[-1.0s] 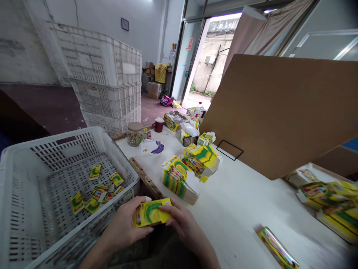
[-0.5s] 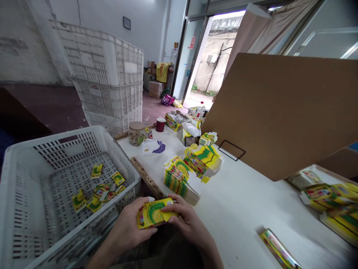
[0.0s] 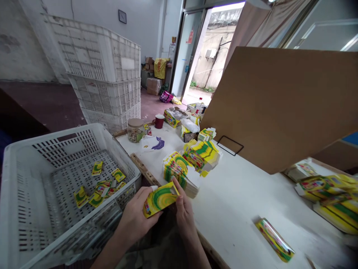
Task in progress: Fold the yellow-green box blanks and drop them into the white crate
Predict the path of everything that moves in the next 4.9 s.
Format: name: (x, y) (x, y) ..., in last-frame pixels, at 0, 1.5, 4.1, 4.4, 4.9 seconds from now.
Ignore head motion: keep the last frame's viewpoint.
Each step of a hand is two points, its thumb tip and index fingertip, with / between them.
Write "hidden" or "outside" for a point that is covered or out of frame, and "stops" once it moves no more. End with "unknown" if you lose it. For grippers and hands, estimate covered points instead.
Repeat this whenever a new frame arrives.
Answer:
yellow-green crayon box: (180, 164) (182, 160) (152, 204) (152, 200) (152, 193)
left hand: (161, 208)/(157, 192) (146, 196)/(141, 185) (153, 215)/(153, 190) (150, 212)/(148, 193) (151, 199)/(142, 183)
right hand: (180, 194)/(176, 177) (186, 171)/(188, 170) (155, 212)/(151, 194) (159, 208)/(157, 194) (167, 197)/(172, 177)

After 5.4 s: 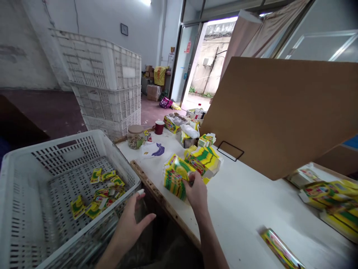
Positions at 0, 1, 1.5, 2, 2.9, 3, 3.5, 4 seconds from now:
yellow-green crayon box: (182, 170) (156, 207) (161, 219) (156, 218) (119, 182) (114, 182) hidden hidden
yellow-green crayon box: hidden (179, 169) (179, 169) (179, 169) (179, 169) (179, 169) (179, 171) (141, 202)
left hand: (151, 211)/(142, 193) (145, 216)/(138, 183) (161, 231)/(158, 203) (157, 226)/(155, 199) (132, 192)/(107, 180) (136, 197)/(122, 184) (152, 214)/(148, 193) unknown
right hand: (186, 180)/(190, 179) (168, 213)/(161, 213) (169, 209)/(164, 195) (160, 221)/(154, 207) (182, 179)/(190, 171) (181, 180)/(186, 172) (182, 189)/(185, 174) (145, 225)/(150, 207)

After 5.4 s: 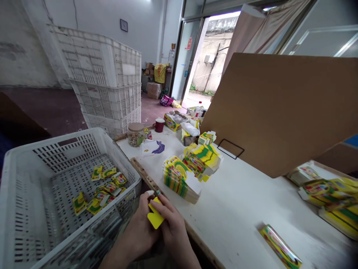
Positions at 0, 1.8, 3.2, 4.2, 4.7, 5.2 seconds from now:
yellow-green crayon box: (178, 168) (147, 199) (157, 215) (155, 201) hidden hidden
yellow-green crayon box: hidden (178, 169) (178, 169) (178, 169) (179, 169) (134, 194)
left hand: (157, 222)/(155, 196) (142, 197)/(143, 190) (158, 227)/(160, 202) (153, 209)/(146, 189) (141, 201)/(133, 188) unknown
right hand: (161, 216)/(152, 202) (150, 215)/(153, 203) (167, 207)/(161, 189) (164, 206)/(169, 182) (184, 177)/(185, 167) (140, 228)/(151, 201)

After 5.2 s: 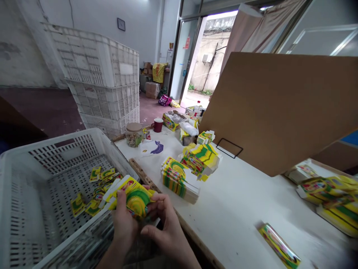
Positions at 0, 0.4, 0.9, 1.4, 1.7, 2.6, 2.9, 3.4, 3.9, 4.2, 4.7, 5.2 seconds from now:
yellow-green crayon box: (132, 197) (134, 198) (134, 199) (128, 202) (127, 201) (147, 198) (151, 196) (153, 209) (152, 212) (153, 208) (149, 202) (108, 177)
yellow-green crayon box: hidden (164, 181) (179, 171) (177, 169) stops
right hand: (138, 230)/(149, 202) (168, 195)/(175, 187) (177, 185)/(176, 181) (141, 221)/(144, 211) (137, 225)/(146, 210) (148, 214)/(152, 203) (165, 203)/(159, 200) (165, 210)/(171, 187) (154, 220)/(149, 199) (162, 213)/(156, 196) (164, 208)/(166, 185) (184, 179)/(187, 169)

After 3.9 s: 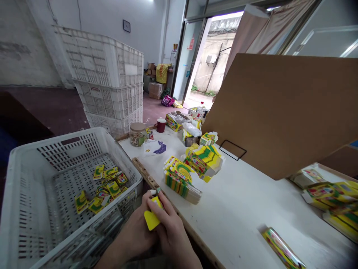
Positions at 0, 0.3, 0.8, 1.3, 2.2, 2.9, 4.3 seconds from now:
yellow-green crayon box: (154, 211) (155, 208) (151, 201) (111, 176) hidden hidden hidden
yellow-green crayon box: (180, 170) (180, 170) (180, 170) (182, 169) (134, 201) (156, 203) (155, 213)
left hand: (160, 224)/(162, 200) (154, 220)/(153, 199) (148, 208)/(142, 189) (147, 201)/(141, 188) (126, 191)/(141, 190) (147, 208)/(137, 179) (154, 227)/(153, 202)
right hand: (156, 219)/(152, 198) (164, 213)/(158, 196) (166, 207)/(169, 185) (186, 180)/(189, 170) (143, 228)/(151, 210) (166, 207)/(158, 206) (161, 223)/(157, 212)

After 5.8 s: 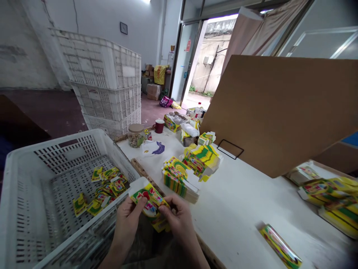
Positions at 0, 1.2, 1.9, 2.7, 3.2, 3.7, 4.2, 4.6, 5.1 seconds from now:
yellow-green crayon box: (150, 200) (156, 212) (144, 194) hidden hidden hidden hidden hidden hidden
yellow-green crayon box: (178, 168) (178, 168) (178, 168) (179, 167) (135, 205) (156, 196) (159, 209) (157, 212) (154, 214)
right hand: (159, 206)/(159, 206) (159, 215)/(152, 199) (169, 195)/(172, 179) (184, 178)/(187, 175) (137, 234)/(150, 220) (168, 204)/(163, 204) (170, 205)/(167, 194) (161, 214)/(158, 194) (161, 226)/(154, 213)

